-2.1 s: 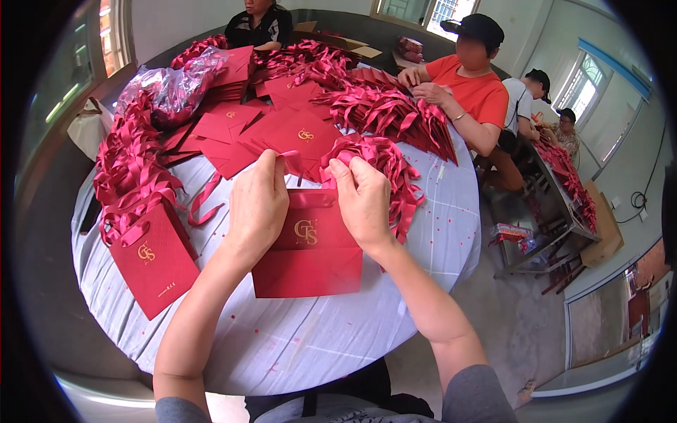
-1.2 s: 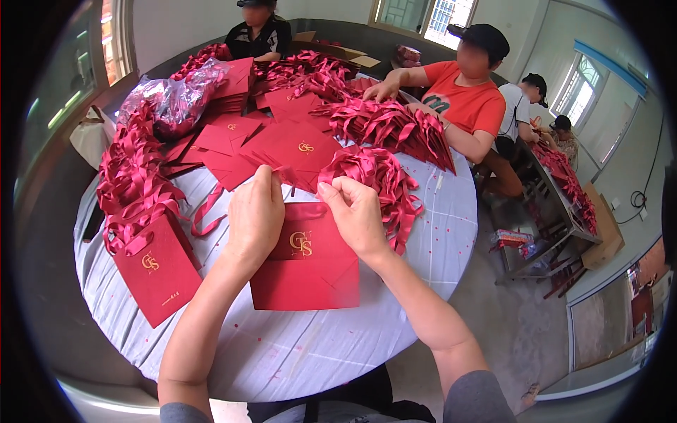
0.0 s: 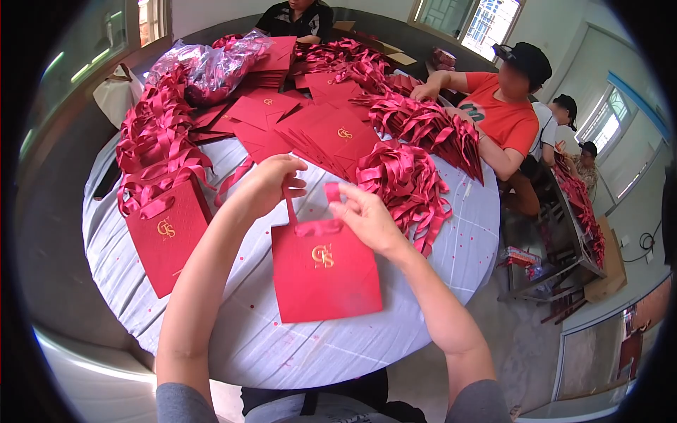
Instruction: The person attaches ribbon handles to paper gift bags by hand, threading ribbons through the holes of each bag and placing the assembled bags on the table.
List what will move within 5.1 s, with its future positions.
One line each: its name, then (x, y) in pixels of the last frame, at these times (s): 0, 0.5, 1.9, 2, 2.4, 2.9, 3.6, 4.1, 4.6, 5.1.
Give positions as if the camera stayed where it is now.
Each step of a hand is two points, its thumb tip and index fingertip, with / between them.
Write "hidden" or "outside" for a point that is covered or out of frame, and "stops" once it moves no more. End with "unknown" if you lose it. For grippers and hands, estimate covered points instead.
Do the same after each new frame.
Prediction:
red paper gift bag with gold logo: (326, 271) (321, 288) (322, 289) (322, 289) (322, 289) (322, 287) (283, 252) (317, 269) (328, 279) (322, 274)
pink satin ribbon: (230, 180) (230, 180) (230, 180) (230, 180) (288, 162) (433, 206) (376, 253) (387, 267) (380, 268) (380, 268)
pink satin ribbon: (318, 227) (315, 244) (272, 235) (272, 235) (272, 235) (319, 252) (330, 231) (341, 212) (308, 232) (306, 223)
left hand: (297, 164)/(299, 167) (352, 303)/(353, 262) (364, 316)/(358, 265) (365, 316)/(359, 266) (361, 316)/(360, 269) (353, 338)/(360, 286) (262, 313)/(263, 180) (237, 274)/(205, 214) (285, 253)/(291, 239) (275, 255)/(286, 240)
right hand: (332, 210)/(328, 194) (337, 230)/(340, 217) (246, 197)/(249, 183) (240, 198)/(241, 185) (297, 174)/(295, 160) (441, 189)/(433, 158) (393, 278)/(382, 263) (377, 270)/(380, 268) (374, 274)/(381, 264) (368, 269)/(375, 259)

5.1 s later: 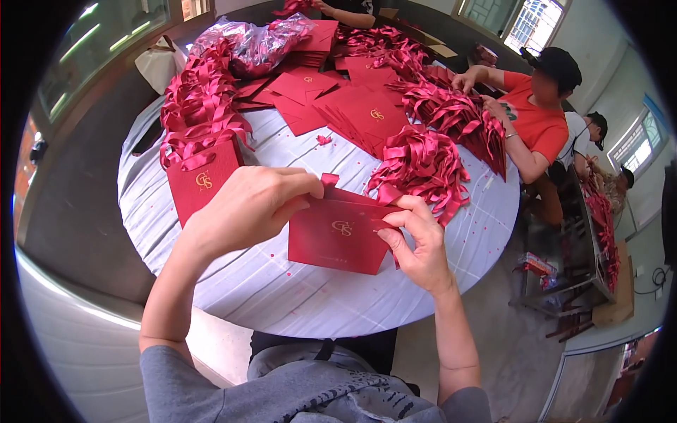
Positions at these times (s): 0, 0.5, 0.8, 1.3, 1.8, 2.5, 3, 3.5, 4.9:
red paper gift bag with gold logo: (338, 231) (350, 193) (361, 172) (361, 159) (358, 156) (353, 168) (340, 179) (355, 186) (377, 177)
pink satin ribbon: (391, 233) (394, 226) (362, 226) (355, 219) (356, 216) (366, 230) (369, 233) (365, 208) (355, 157)
pink satin ribbon: (330, 181) (369, 137) hidden hidden hidden hidden hidden hidden hidden
left hand: (300, 207)/(311, 195) (306, 162)/(315, 159) (319, 133)/(327, 132) (320, 128)/(329, 125) (316, 128)/(324, 128) (320, 149)/(330, 141) (320, 159)/(328, 143) (322, 166)/(328, 152) (353, 181)/(360, 166)
right hand: (381, 232)/(388, 224) (397, 177)/(389, 161) (357, 145)/(347, 154) (336, 142)/(349, 154) (331, 145)/(340, 158) (332, 150)/(332, 159) (337, 158)/(346, 150) (345, 155)/(347, 158) (344, 94)/(341, 98)

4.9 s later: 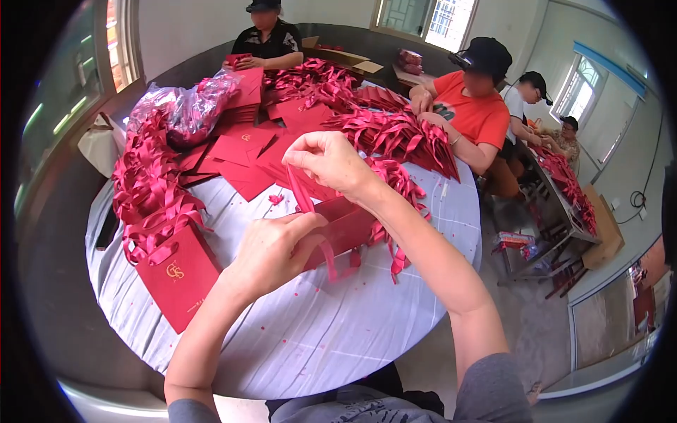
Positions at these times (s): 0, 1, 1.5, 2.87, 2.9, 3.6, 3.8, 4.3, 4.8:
red paper gift bag with gold logo: (338, 231) (329, 240) (327, 236) (304, 216) (304, 216) (300, 221) (313, 221) (322, 236) (318, 239)
pink satin ribbon: (312, 217) (325, 218) (327, 219) (346, 189) (346, 187) (330, 251) (330, 259) (324, 271) (324, 275)
left hand: (317, 241)/(320, 225) (327, 255)/(331, 246) (328, 252)/(335, 242) (285, 195)/(279, 192) (288, 194)/(279, 194) (289, 199)/(288, 192) (294, 199)/(295, 189) (306, 207)/(317, 196) (313, 221)/(315, 205)
right hand: (286, 155)/(284, 160) (325, 221)/(337, 216) (321, 196)/(328, 194) (392, 185)/(389, 177) (391, 182)/(389, 174) (338, 205)/(332, 202) (331, 210)/(327, 207) (332, 211)/(338, 216) (331, 220)/(339, 226)

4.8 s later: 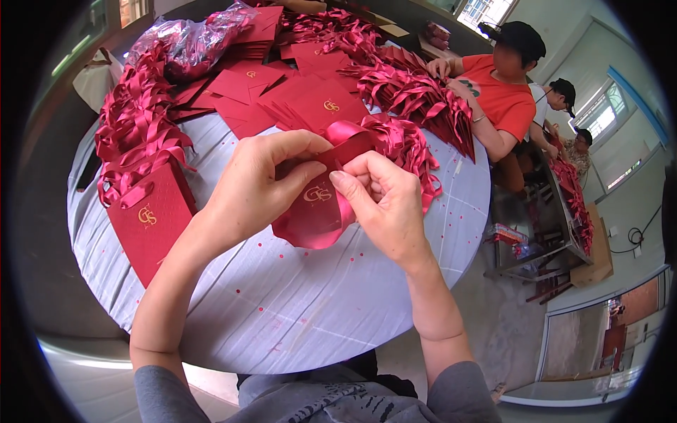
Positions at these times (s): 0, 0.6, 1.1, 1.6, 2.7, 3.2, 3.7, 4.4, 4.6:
red paper gift bag with gold logo: (317, 195) (324, 211) (318, 214) (323, 211) (312, 207) (306, 208) (313, 205) (302, 205) (300, 206)
pink satin ribbon: (317, 240) (325, 260) (350, 180) (341, 162) (326, 147) (334, 141) (341, 146) (374, 179) (387, 170)
pink satin ribbon: (343, 131) (346, 151) hidden hidden hidden hidden hidden hidden hidden
left hand: (315, 171)/(320, 153) (315, 193)/(336, 171) (314, 193)/(326, 168) (309, 192)/(318, 163) (307, 188)/(316, 175) (305, 181)/(310, 169) (317, 194)/(307, 183) (296, 154)/(309, 138) (302, 155)/(313, 144)
right hand: (337, 174)/(345, 182) (335, 181)/(333, 185) (332, 188)/(352, 163) (336, 165)/(332, 165) (327, 113)/(320, 118) (331, 157)/(312, 143) (340, 127)/(332, 124) (338, 177)/(336, 158) (354, 172)/(347, 160)

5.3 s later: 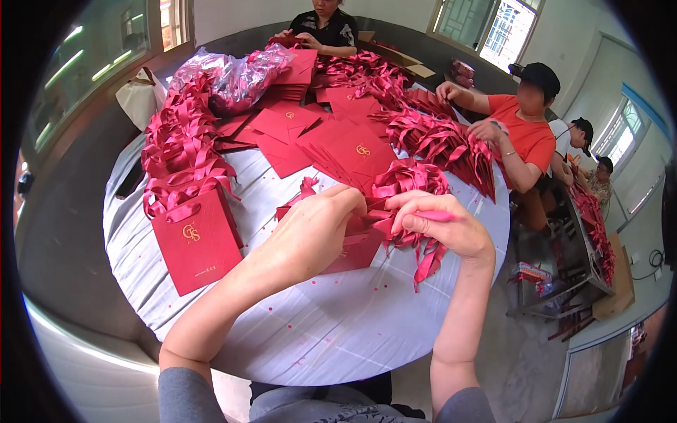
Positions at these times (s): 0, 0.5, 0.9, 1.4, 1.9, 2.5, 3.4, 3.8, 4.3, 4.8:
red paper gift bag with gold logo: (341, 241) (341, 240) (349, 246) (347, 250) (349, 248) (354, 250) (354, 247) (357, 244) (357, 245) (337, 241)
pink satin ribbon: (421, 216) (417, 204) (382, 211) (409, 219) (400, 211) (378, 182) (379, 195) (380, 193) (372, 183) (341, 230)
pink satin ribbon: (307, 189) (307, 200) hidden hidden hidden hidden hidden hidden hidden (306, 206)
left hand: (345, 214)/(355, 210) (349, 234)/(355, 228) (360, 215)/(355, 210) (362, 215)/(361, 203) (366, 210)/(368, 213) (360, 192)/(359, 209) (364, 239)/(356, 197) (367, 239)/(372, 208) (365, 235)/(371, 217) (303, 169)/(318, 158)
right hand: (404, 224)/(397, 229) (405, 207)/(399, 214) (392, 200)/(386, 200) (398, 220)/(401, 216) (385, 208)/(384, 198) (368, 206)/(368, 187) (372, 156)/(375, 159) (377, 145)/(378, 156) (368, 197)/(349, 196) (378, 178)/(364, 188)

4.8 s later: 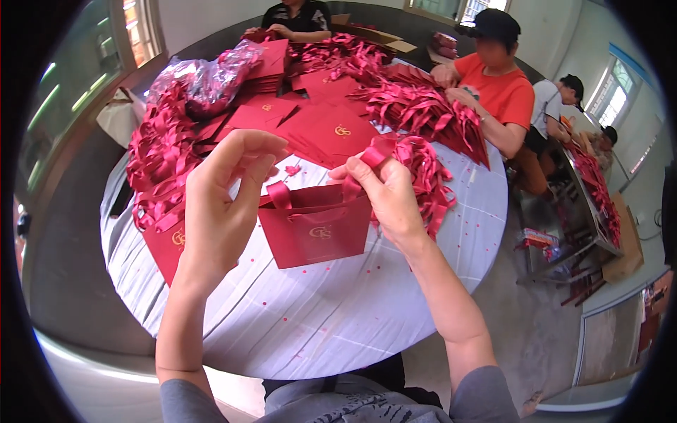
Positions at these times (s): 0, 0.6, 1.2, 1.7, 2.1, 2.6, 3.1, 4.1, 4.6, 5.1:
red paper gift bag with gold logo: (316, 227) (323, 258) (312, 286) (316, 293) stops
pink satin ribbon: (320, 215) (326, 230) (312, 248) (311, 257) (309, 261) (307, 263) (316, 263) (308, 260) (313, 260) (309, 264)
pink satin ribbon: (279, 196) (299, 183) (285, 226) (279, 222) stops
left hand: (267, 158)/(280, 145) (292, 196)/(302, 192) (274, 203)/(271, 197) (357, 342)/(366, 288) (363, 344)/(371, 289) stops
right hand: (354, 156)/(342, 168) (348, 168)/(347, 175) (325, 223)/(340, 210) (350, 198)/(364, 194) (334, 259)/(336, 247) (324, 258)/(331, 250) (285, 244)/(292, 243) (283, 234)/(296, 230) (313, 187)/(319, 180) (335, 224)/(353, 216)

